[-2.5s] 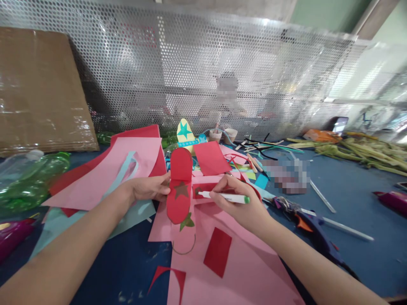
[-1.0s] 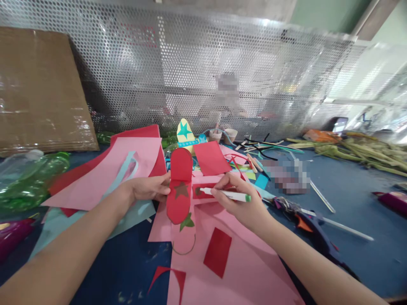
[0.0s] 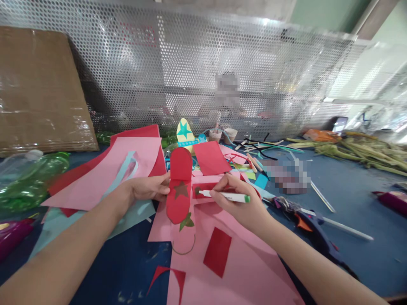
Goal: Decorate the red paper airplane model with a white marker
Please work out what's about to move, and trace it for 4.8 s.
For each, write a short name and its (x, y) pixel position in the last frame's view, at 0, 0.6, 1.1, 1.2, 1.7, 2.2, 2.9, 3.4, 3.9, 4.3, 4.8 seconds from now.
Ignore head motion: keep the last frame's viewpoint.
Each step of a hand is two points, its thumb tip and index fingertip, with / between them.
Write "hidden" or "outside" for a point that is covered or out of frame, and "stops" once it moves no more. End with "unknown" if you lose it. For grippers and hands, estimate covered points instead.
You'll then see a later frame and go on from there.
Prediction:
white marker with green end: (225, 196) (227, 195) (227, 194) (227, 195) (226, 195) (240, 181) (232, 189) stops
right hand: (213, 193)/(222, 198) (215, 191)/(223, 196) (214, 190)/(223, 196) (214, 191)/(224, 197) (214, 191)/(223, 197) (236, 168)/(231, 179) (221, 184)/(231, 191) stops

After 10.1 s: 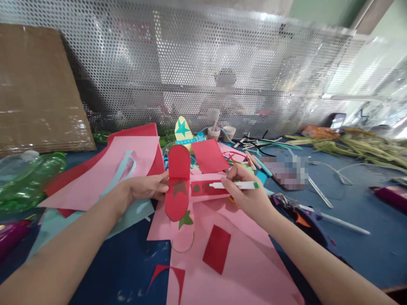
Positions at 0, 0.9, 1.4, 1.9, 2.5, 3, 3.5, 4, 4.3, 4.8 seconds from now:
left hand: (170, 190)/(185, 174) (169, 190)/(184, 175) (171, 189)/(185, 173) (170, 190)/(185, 174) (171, 190)/(184, 174) (170, 189)/(186, 174) (171, 189)/(185, 174) (170, 189)/(185, 173) (171, 192)/(186, 172) (203, 182)/(210, 176)
right hand: (223, 179)/(233, 187) (219, 181)/(230, 188) (219, 181)/(230, 188) (219, 182)/(229, 189) (219, 183)/(229, 189) (218, 184)/(228, 191) (219, 184)/(229, 191) (219, 183)/(230, 189) (221, 178)/(230, 188) (217, 172)/(221, 180)

